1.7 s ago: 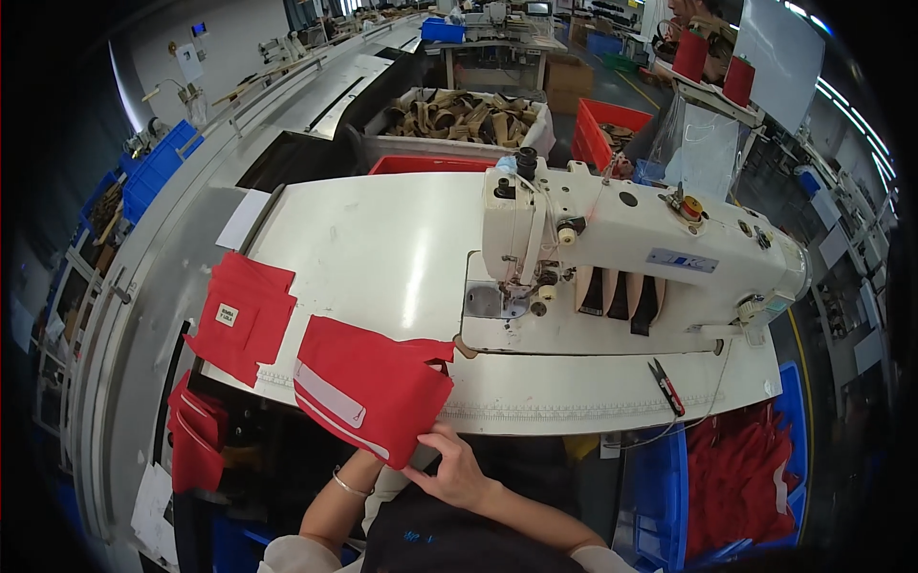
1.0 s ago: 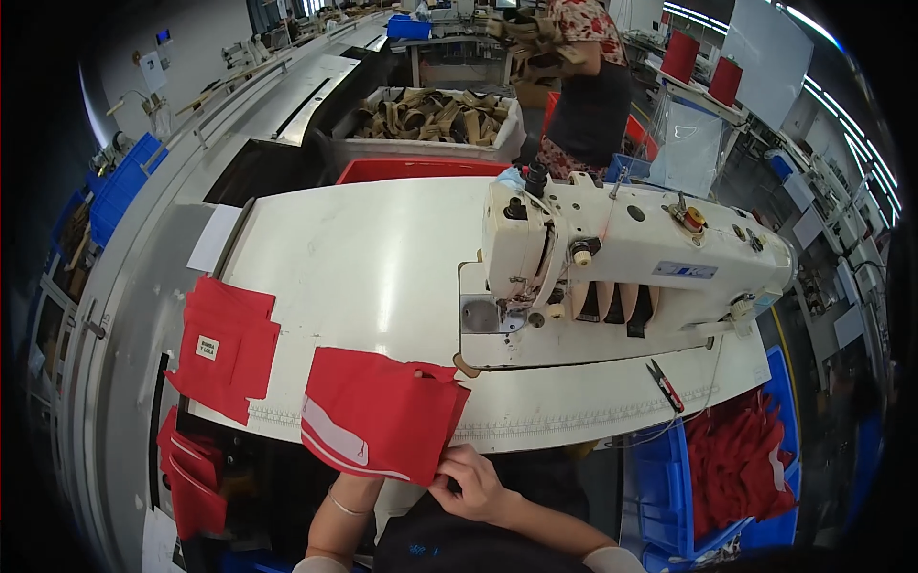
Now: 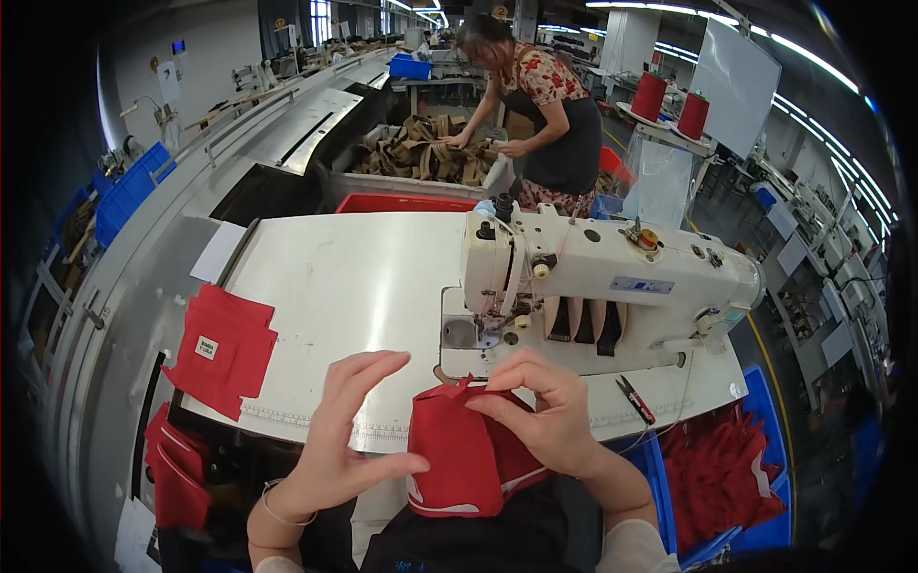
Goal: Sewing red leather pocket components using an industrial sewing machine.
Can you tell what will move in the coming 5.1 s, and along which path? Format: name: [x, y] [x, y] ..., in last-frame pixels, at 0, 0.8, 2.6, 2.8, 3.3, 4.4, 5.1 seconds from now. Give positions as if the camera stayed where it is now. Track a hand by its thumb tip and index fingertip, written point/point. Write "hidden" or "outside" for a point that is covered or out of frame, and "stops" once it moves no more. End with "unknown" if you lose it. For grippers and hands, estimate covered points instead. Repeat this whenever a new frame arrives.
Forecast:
red sewn pouch with white trim: [462, 451] [477, 447] [420, 366] [421, 365] [421, 361] [396, 294] [399, 290]
left hand: [428, 438]/[403, 384] [446, 406]/[446, 394] [478, 324]/[484, 312] [479, 321]/[485, 309] [457, 332]/[464, 318] [453, 357]/[463, 346] [441, 309]/[444, 302]
right hand: [474, 404]/[486, 395] [498, 409]/[499, 398] [490, 400]/[484, 385] [491, 399]/[484, 382] [492, 403]/[484, 386] [496, 383]/[500, 378] [495, 378]/[491, 355]

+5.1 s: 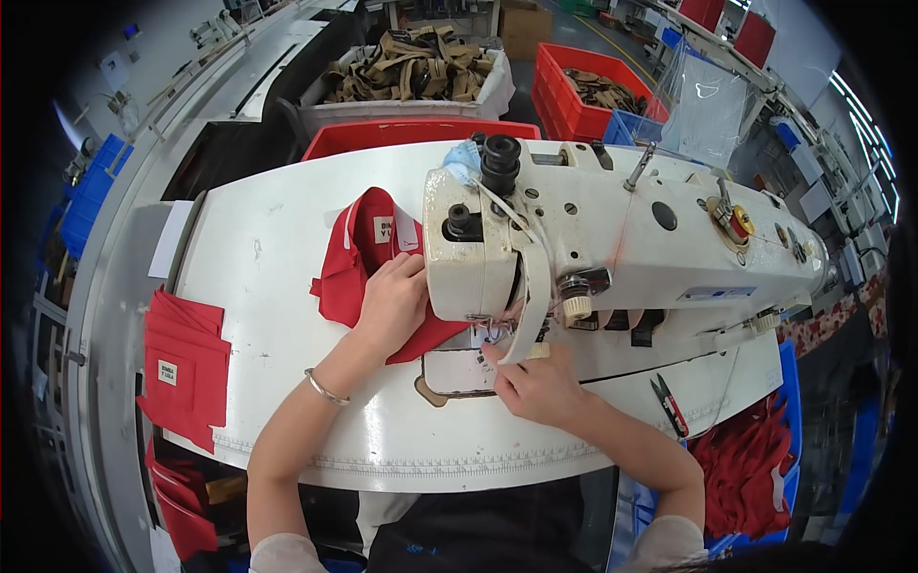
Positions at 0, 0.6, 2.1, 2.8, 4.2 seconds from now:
red sewn pouch with white trim: [367, 265] [340, 451] hidden hidden hidden
red pocket panel with white brand patch: [184, 377] [184, 377] [172, 384] [177, 374] [323, 441]
left hand: [426, 284]/[430, 275] [317, 430]/[295, 397] [210, 386]/[207, 381] [207, 384]/[206, 382] [151, 483]/[154, 471]
right hand: [501, 376]/[494, 349] [390, 447]/[384, 431] [476, 447]/[464, 435] [480, 439]/[460, 428] [424, 473]/[410, 437]

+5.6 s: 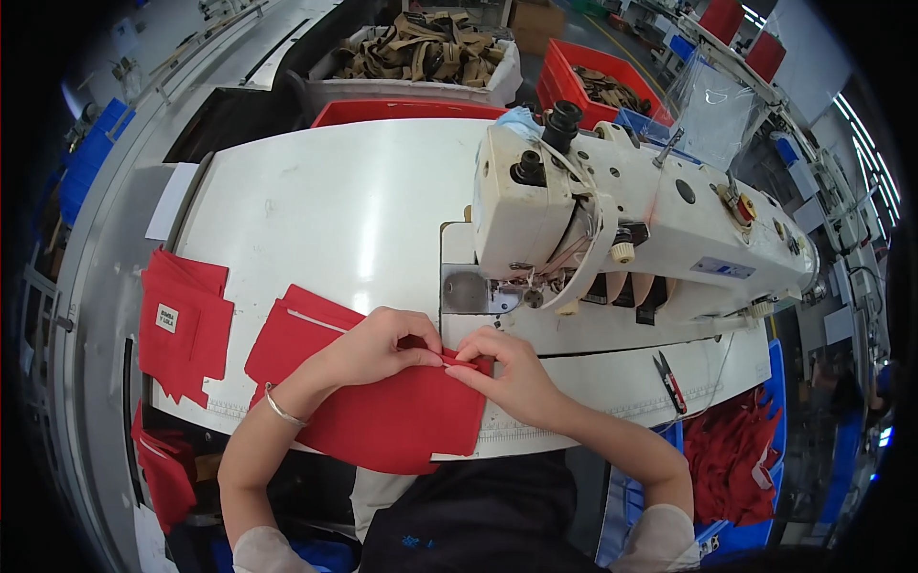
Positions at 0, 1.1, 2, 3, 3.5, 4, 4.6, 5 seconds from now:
red pocket panel with white brand patch: [344, 318] [370, 320] [372, 319] hidden hidden hidden hidden hidden
red panel with white stripe: [370, 395] [382, 392] [395, 396] [371, 360] [369, 360] [369, 361] [366, 358] [378, 339]
left hand: [435, 364]/[434, 350] [453, 331]/[454, 321] [467, 351]/[467, 341] [468, 345]/[464, 338] [463, 345]/[459, 342] [464, 347]/[461, 345] [465, 344]/[462, 341] [463, 308]/[469, 281]
right hand: [454, 372]/[463, 364] [477, 363]/[474, 362] [487, 351]/[481, 356] [495, 396]/[482, 366] [496, 400]/[485, 370] [498, 403]/[486, 369] [502, 399]/[487, 369] [508, 363]/[490, 351]

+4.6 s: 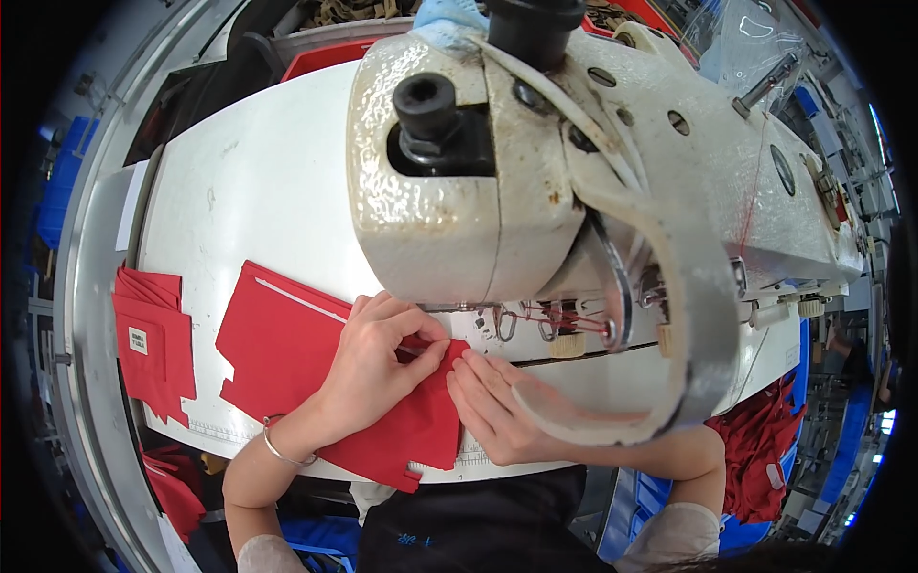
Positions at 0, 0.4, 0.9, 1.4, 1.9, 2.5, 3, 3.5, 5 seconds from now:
red panel with white stripe: [324, 372] [338, 344] [339, 338] [339, 337] [305, 336] [303, 340] [315, 325] [331, 304] [338, 283]
left hand: [440, 347]/[436, 343] [438, 294]/[444, 261] unknown
right hand: [490, 409]/[469, 377] [500, 358]/[475, 346] [486, 360]/[464, 340] [484, 361]/[465, 338] [487, 393]/[467, 367] [496, 393]/[484, 368] [504, 374]/[495, 353] [503, 352]/[476, 338] [645, 296]/[645, 278]

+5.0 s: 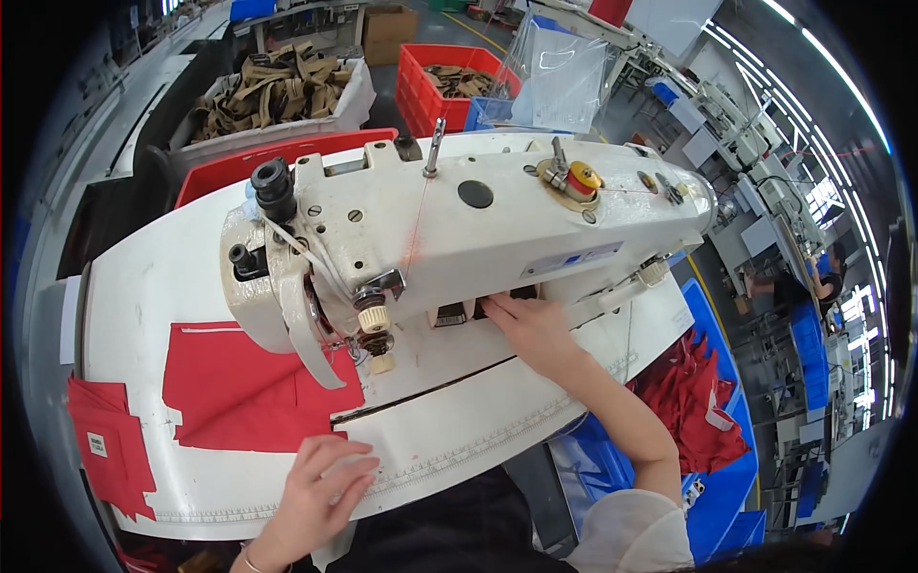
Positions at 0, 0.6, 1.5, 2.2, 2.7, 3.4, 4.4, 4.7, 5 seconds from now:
red pocket panel with white brand patch: [280, 427] [280, 427] [280, 427] [280, 427] [280, 427] [280, 427] [284, 438] [319, 430] [319, 436]
red panel with white stripe: [251, 375] [251, 375] [251, 375] [251, 375] [251, 375] [251, 375] [219, 383] stops
black care labels: [488, 307] [381, 446] [367, 444] [368, 486] [362, 479] [355, 472] [323, 395] [326, 380] hidden
left hand: [356, 474]/[367, 459] [380, 437]/[412, 424] [355, 445]/[374, 429] [369, 488]/[389, 476] [366, 482]/[381, 477] [356, 477]/[367, 480] [287, 339]/[285, 313] [296, 373]/[308, 350] [310, 384]/[312, 371]
right hand: [496, 323]/[491, 308] [446, 475]/[426, 459] [416, 492]/[403, 480] [387, 501]/[344, 472] [380, 500]/[341, 459] [382, 506]/[364, 449] [389, 405]/[369, 389] [378, 402]/[357, 388] [378, 411]/[357, 393]

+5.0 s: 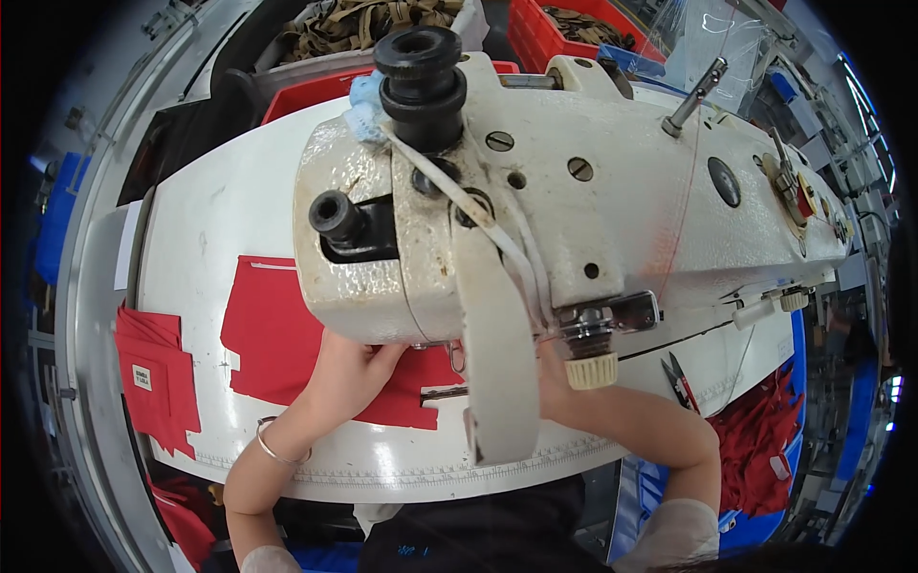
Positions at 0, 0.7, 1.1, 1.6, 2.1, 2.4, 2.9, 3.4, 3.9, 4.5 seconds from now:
red panel with white stripe: [294, 332] [286, 344] [290, 345] [290, 346] [295, 346] [292, 357] [291, 363] [294, 342] [298, 344] [292, 309]
left hand: [401, 343]/[407, 328] [401, 344]/[412, 328] [407, 350]/[418, 336] [407, 351]/[419, 338] [416, 361]/[422, 346] [413, 373]/[419, 352] [423, 387]/[429, 368] [427, 378]/[440, 354] [427, 389]/[445, 357] [399, 367]/[425, 340]
right hand: [472, 381]/[453, 360] [477, 382]/[469, 370] [481, 384]/[468, 365] [474, 386]/[467, 367] [479, 380]/[468, 364] [491, 386]/[501, 381] [490, 377]/[500, 373] [492, 372]/[501, 372] [497, 396]/[506, 390] [489, 365]/[488, 353]

